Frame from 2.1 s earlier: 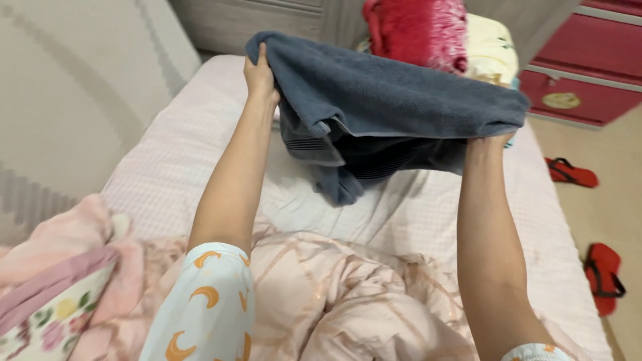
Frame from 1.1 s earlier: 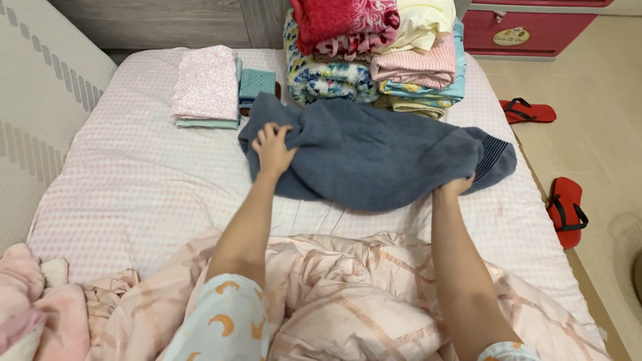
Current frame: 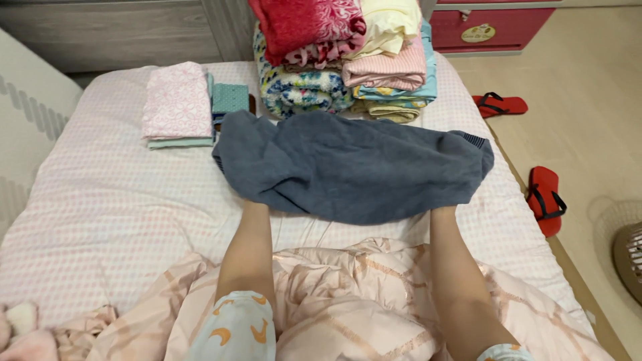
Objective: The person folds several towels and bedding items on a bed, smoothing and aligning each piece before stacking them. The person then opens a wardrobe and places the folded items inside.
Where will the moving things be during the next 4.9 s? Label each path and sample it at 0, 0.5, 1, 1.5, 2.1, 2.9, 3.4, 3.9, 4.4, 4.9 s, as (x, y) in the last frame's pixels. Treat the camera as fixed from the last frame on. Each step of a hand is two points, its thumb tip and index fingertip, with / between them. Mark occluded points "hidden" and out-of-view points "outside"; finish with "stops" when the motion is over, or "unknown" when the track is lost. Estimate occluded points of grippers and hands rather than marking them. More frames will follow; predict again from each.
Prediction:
dark blue-gray towel: (351, 165) (342, 96) (338, 102) (332, 181) (313, 188) (304, 179) (298, 179) (283, 176) (233, 177) (234, 189)
left hand: (246, 154)/(256, 145) (200, 137)/(211, 130) (166, 158)/(174, 153) (151, 205)/(157, 203) (108, 266)/(103, 271) (320, 155)/(308, 142) (340, 167)/(330, 148) (347, 127)/(344, 126) (289, 82)/(311, 94) (255, 114)/(240, 100)
right hand: (458, 162)/(453, 150) (529, 61)/(523, 48) (532, 77)/(527, 63) (479, 181)/(476, 171) (483, 184)/(481, 174) (463, 159)/(462, 144) (437, 153)/(437, 138) (413, 116)/(412, 97) (304, 87)/(299, 69) (242, 136)/(237, 113)

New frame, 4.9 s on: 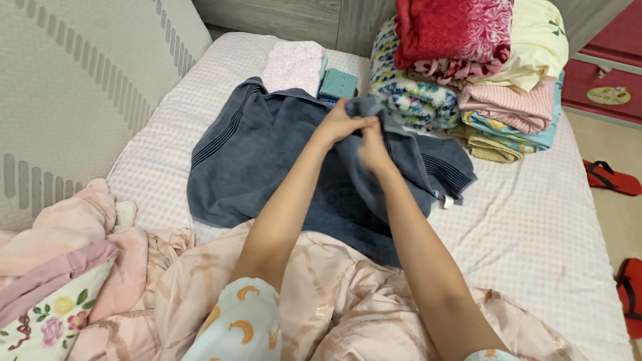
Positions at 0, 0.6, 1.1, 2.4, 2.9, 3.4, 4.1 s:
dark blue-gray towel: (326, 180) (325, 179) (313, 169) (286, 162) (300, 168) (302, 167) (327, 162)
left hand: (373, 120)/(359, 103) (332, 137)/(333, 133) (265, 158)/(240, 136) (202, 187)/(203, 192) (215, 196)/(210, 194) (223, 189)/(230, 191) (236, 118)/(242, 123)
right hand: (350, 136)/(352, 114) (421, 194)/(431, 186) (423, 58)/(427, 47) (271, 101)/(272, 78) (387, 176)/(386, 176) (386, 250)/(382, 237) (442, 188)/(428, 192)

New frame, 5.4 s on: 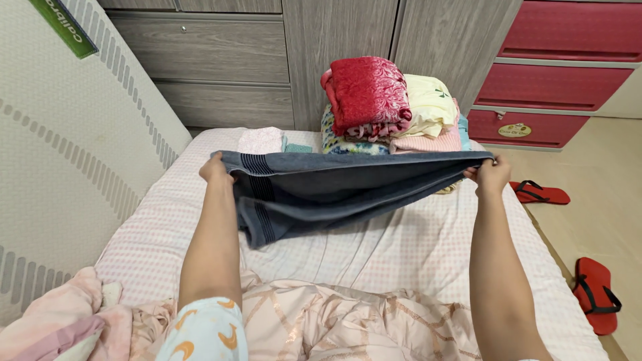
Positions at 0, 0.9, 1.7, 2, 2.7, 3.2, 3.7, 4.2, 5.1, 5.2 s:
dark blue-gray towel: (336, 188) (324, 210) (377, 144) (387, 117) (418, 121) (379, 225) (365, 239) (369, 228) (361, 215) (360, 215)
left hand: (222, 153)/(221, 154) (270, 255)/(266, 256) (265, 96)/(247, 82) (276, 45)/(266, 28) (250, 42)/(254, 39) (226, 206)/(234, 196) (207, 237)/(211, 226) (240, 189)/(239, 181) (272, 174)/(260, 174) (276, 176)/(269, 168)
right hand: (489, 157)/(484, 157) (475, 202)/(470, 200) (556, 132)/(541, 127) (580, 75)/(562, 59) outside (598, 221)/(593, 224) (605, 262)/(589, 274) (525, 197)/(516, 196) (466, 180)/(465, 184) (467, 184)/(464, 188)

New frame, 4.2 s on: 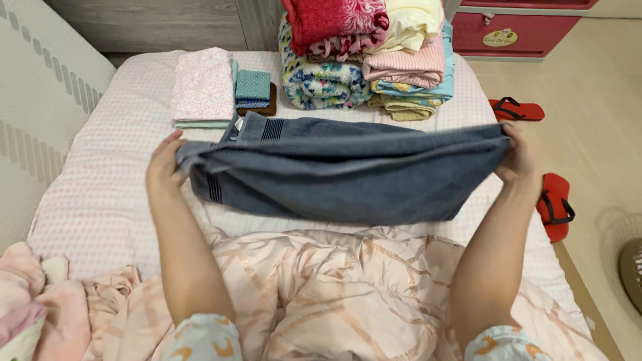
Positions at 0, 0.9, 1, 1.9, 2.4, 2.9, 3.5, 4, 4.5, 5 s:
dark blue-gray towel: (341, 172) (333, 155) (332, 155) (325, 156) (342, 160) (359, 160) (322, 153) (303, 146) (299, 148) (301, 157)
left hand: (185, 141)/(183, 130) (227, 117)/(213, 118) (233, 118)/(223, 110) (359, 179)/(351, 162) (376, 154)/(369, 137) (393, 157)/(384, 142) (313, 95)/(336, 99) (265, 123)/(261, 115) (255, 135)/(249, 111) (251, 144)/(253, 125)
right hand: (508, 125)/(499, 123) (444, 107)/(443, 112) (445, 111)/(442, 116) (425, 162)/(418, 173) (448, 157)/(439, 165) (468, 153)/(456, 159) (347, 109)/(348, 81) (255, 153)/(262, 128) (295, 155)/(295, 133) (313, 159)/(311, 144)

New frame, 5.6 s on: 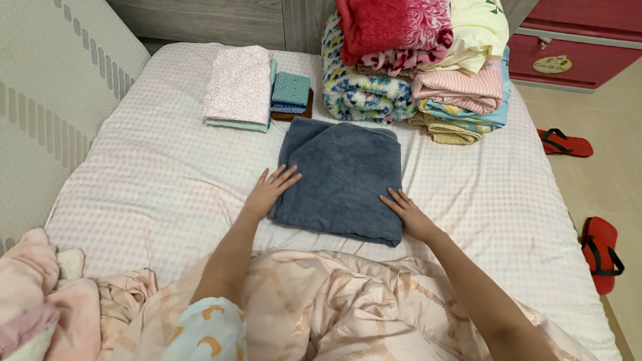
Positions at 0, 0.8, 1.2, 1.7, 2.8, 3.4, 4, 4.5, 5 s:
dark blue-gray towel: (339, 180) (346, 201) (356, 212) (367, 184) (357, 186) (356, 190) (350, 208) stops
left hand: (273, 189)/(298, 174) (288, 224)/(300, 211) (299, 230)/(299, 217) (316, 176)/(304, 172) (303, 167)/(294, 168) (296, 180)/(271, 191) (345, 202)/(306, 209) (338, 204)/(304, 211) (324, 200)/(310, 206)
right hand: (395, 226)/(380, 197) (403, 238)/(394, 223) (420, 247)/(415, 232) (428, 175)/(425, 175) (413, 173)/(417, 186) (412, 185)/(412, 196) (401, 235)/(399, 247) (392, 206)/(402, 190) (380, 217)/(387, 210)

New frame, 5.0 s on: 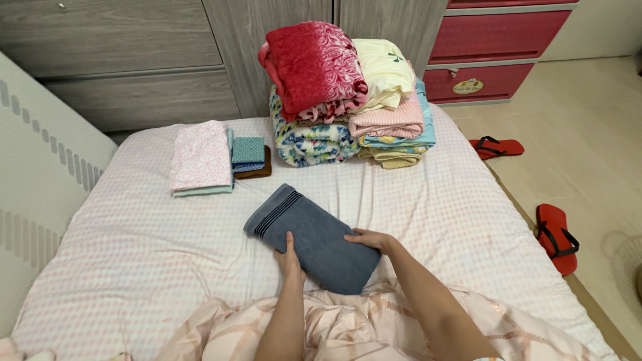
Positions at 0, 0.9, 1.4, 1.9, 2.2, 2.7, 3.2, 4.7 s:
dark blue-gray towel: (316, 239) (376, 191) (425, 117) (425, 48) (418, 34) (396, 52) (395, 54) hidden
left hand: (289, 233)/(281, 242) (345, 169)/(353, 171) (392, 92)/(399, 96) (413, 91)/(388, 74) (402, 64)/(381, 37) (388, 73)/(366, 54) (391, 86)/(372, 70) (126, 270)/(85, 268)
right hand: (344, 238)/(353, 231) (405, 188)/(392, 184) (448, 124)/(441, 117) (442, 53)/(445, 46) (434, 30)/(432, 22) (427, 55)/(409, 63) (432, 73)/(427, 71) (193, 242)/(187, 218)

